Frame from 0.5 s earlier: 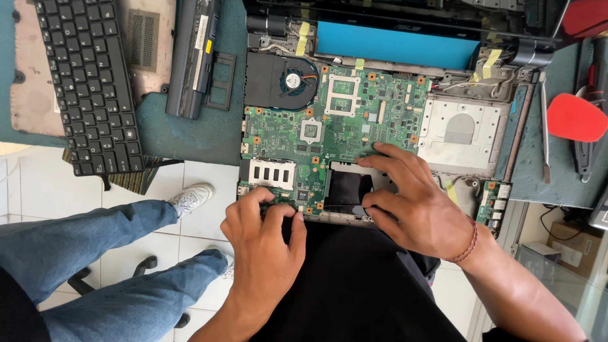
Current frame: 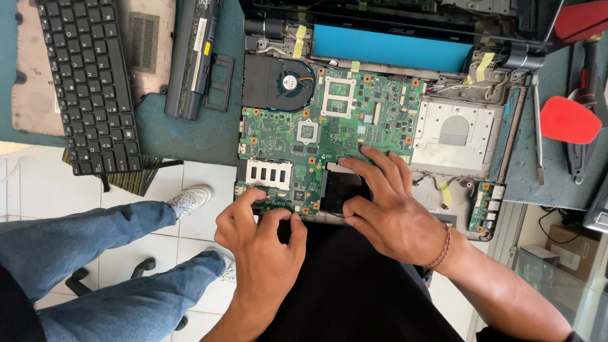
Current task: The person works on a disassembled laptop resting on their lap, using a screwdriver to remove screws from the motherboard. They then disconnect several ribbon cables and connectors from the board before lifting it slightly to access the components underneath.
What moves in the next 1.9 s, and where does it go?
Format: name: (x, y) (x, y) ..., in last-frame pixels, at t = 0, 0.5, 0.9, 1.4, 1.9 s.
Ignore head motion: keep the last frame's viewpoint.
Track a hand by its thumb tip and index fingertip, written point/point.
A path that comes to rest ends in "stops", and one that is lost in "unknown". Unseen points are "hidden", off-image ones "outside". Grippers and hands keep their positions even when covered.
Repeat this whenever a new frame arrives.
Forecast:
right hand: (347, 213)/(354, 217) (346, 217)/(348, 218) (338, 215)/(338, 218) (341, 220)/(338, 227) (327, 218)/(329, 221)

